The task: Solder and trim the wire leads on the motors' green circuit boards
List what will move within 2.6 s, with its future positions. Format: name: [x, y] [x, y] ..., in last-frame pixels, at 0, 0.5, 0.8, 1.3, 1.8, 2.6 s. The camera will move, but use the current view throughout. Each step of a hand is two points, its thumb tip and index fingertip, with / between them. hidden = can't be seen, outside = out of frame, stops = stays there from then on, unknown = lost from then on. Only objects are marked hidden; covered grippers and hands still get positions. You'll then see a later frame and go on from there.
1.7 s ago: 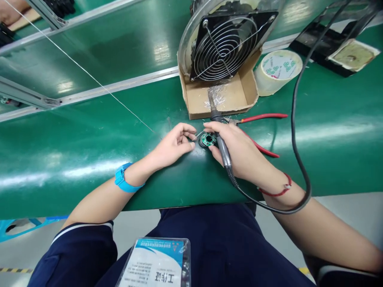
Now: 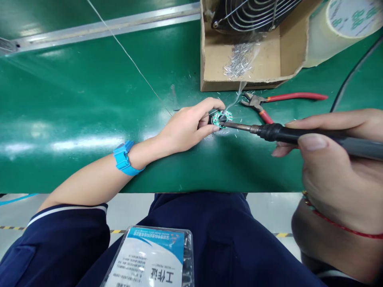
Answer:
motor with round green circuit board: [221, 120] [221, 120] [219, 120] [221, 124] [219, 123] [204, 93]
gray soldering iron: [305, 137] [356, 84] [319, 92] [320, 99] [290, 112] [325, 86]
red-handled wire cutters: [274, 106] [274, 106] [274, 106] [282, 131] [265, 126] [277, 103]
thin silver solder wire: [136, 67] [124, 64] [124, 57] [128, 63] [132, 57] outside
left hand: [212, 130]/[223, 113] [212, 131]/[223, 99] [216, 132]/[225, 115] [226, 139]/[221, 124] [225, 137]/[222, 118] [210, 104]/[206, 77]
right hand: [293, 132]/[281, 130] [328, 93]/[344, 57] [253, 134]/[292, 87] [264, 141]/[276, 118] [261, 129]/[268, 115] [295, 90]/[326, 53]

